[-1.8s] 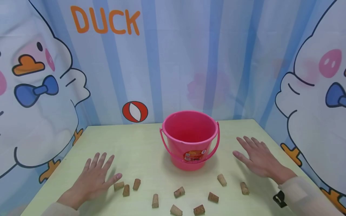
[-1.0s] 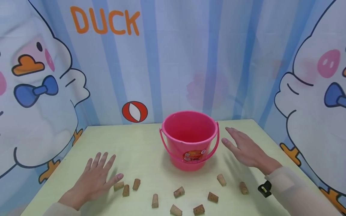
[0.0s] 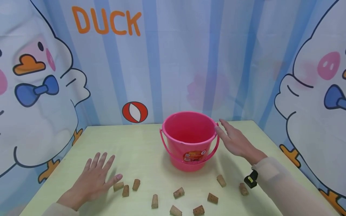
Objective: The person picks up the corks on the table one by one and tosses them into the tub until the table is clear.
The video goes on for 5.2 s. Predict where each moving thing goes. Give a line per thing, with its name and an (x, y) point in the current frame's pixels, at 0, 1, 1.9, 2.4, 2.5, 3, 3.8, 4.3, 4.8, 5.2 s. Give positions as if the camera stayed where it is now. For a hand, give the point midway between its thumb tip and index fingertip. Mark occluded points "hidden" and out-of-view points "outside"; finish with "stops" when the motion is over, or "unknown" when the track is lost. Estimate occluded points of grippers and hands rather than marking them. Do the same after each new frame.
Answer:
pink plastic bucket: (190, 142) (189, 142) (181, 143) stops
right hand: (213, 123) (205, 124) (197, 126) stops

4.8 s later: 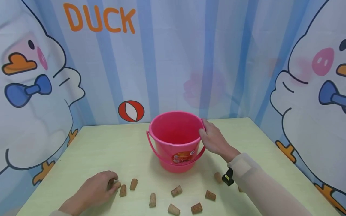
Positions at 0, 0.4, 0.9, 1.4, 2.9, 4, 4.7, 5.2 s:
light tan cork: (116, 185) (116, 185) (116, 185) (118, 182) (131, 170) (139, 158) (145, 149) (148, 144)
left hand: (123, 179) (123, 181) (123, 181) (124, 178) (137, 167) (144, 157) (150, 149) (152, 144)

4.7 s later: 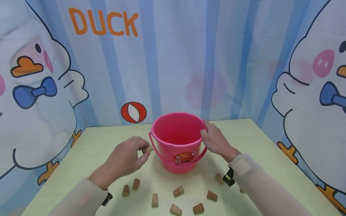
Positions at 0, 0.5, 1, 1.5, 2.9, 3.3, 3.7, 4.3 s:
light tan cork: (148, 149) (151, 145) (156, 140) (162, 137) (173, 138) hidden hidden hidden
left hand: (152, 149) (154, 145) (159, 142) (165, 138) (173, 136) (172, 133) (168, 133) (161, 134)

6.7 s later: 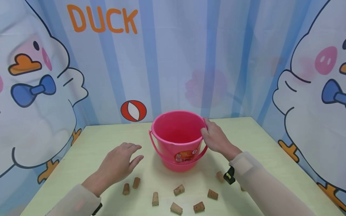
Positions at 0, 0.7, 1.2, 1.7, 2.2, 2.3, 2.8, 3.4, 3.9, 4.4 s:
left hand: (144, 150) (142, 155) (140, 160) (138, 165) (136, 169) (135, 170) (133, 175) (130, 182) (131, 184) (131, 185)

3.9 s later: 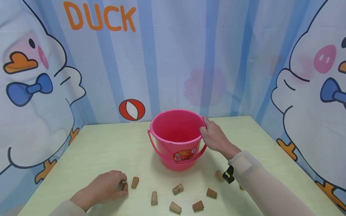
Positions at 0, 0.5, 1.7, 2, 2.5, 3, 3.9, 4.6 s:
brown cork: (125, 188) (125, 188) (125, 186) (126, 183) (129, 176) (132, 172) (136, 168) (139, 162)
left hand: (130, 184) (129, 184) (129, 184) (130, 181) (133, 176) (137, 172) (140, 167) (143, 162)

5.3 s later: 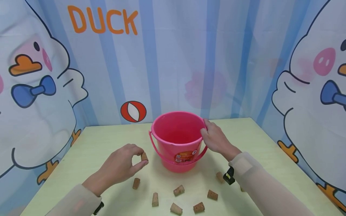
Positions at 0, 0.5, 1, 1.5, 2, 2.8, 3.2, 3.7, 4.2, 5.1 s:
brown cork: (144, 157) (147, 153) (149, 149) (153, 145) (154, 142) (160, 137) (164, 135) (168, 134) (170, 133) hidden
left hand: (148, 157) (151, 154) (153, 149) (155, 145) (156, 142) (162, 139) (166, 137) (169, 136) (171, 136) (167, 133)

